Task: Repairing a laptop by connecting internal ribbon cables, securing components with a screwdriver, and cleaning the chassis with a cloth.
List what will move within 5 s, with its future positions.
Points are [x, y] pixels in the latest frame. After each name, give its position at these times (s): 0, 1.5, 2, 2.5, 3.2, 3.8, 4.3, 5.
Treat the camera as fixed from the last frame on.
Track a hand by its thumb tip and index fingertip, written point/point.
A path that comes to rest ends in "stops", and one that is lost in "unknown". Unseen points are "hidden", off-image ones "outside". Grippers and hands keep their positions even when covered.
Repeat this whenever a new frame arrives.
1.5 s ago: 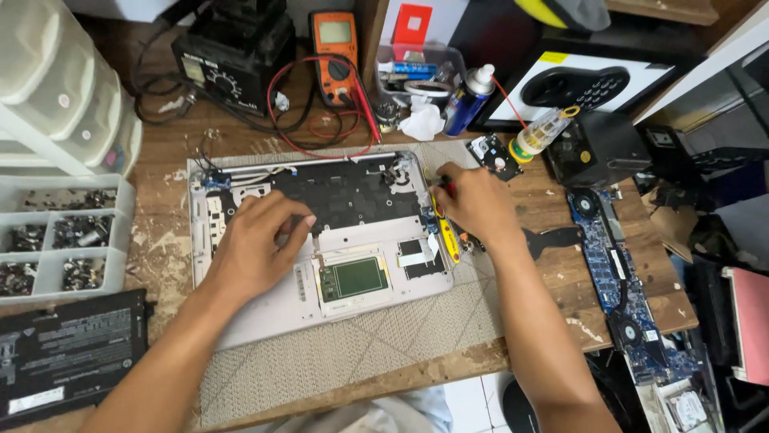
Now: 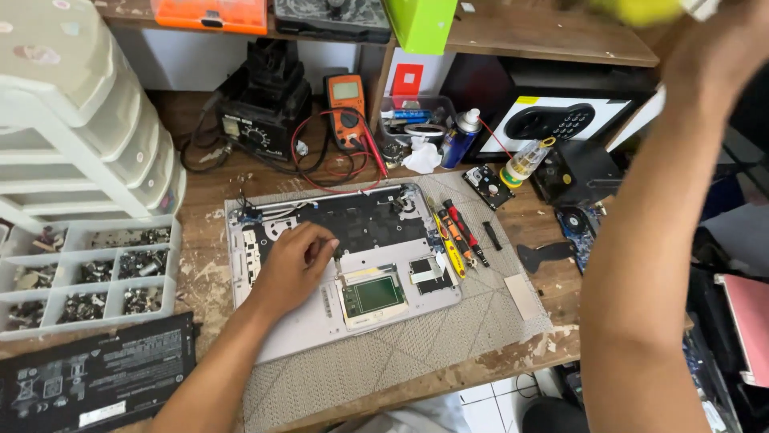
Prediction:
left hand: [335, 243]/[336, 244] [330, 236]/[329, 231] [328, 221]/[330, 218] stops

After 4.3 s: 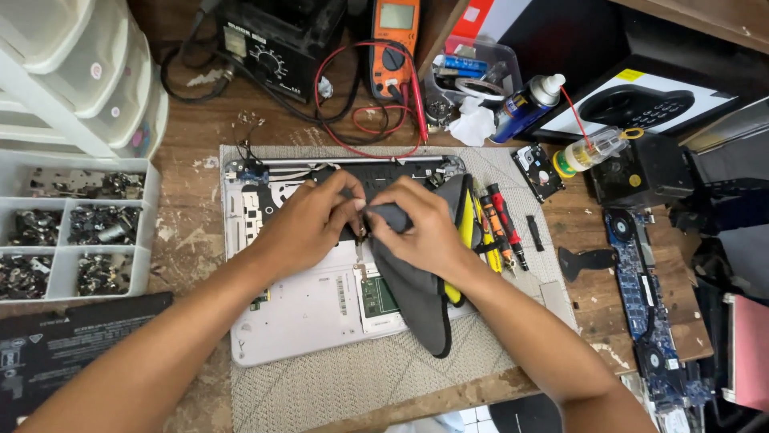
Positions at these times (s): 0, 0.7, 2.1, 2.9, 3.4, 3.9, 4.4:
left hand: [359, 208]/[365, 204] [360, 207]/[365, 204] [360, 207]/[366, 206] [363, 211]/[368, 206] [358, 195]/[370, 190] [349, 230]/[377, 196] [364, 244]/[380, 200]
right hand: [370, 217]/[370, 209] [366, 225]/[377, 217] [377, 229]/[371, 230] [369, 243]/[386, 223] [370, 229]/[399, 213] [374, 224]/[409, 212] [376, 221]/[414, 213]

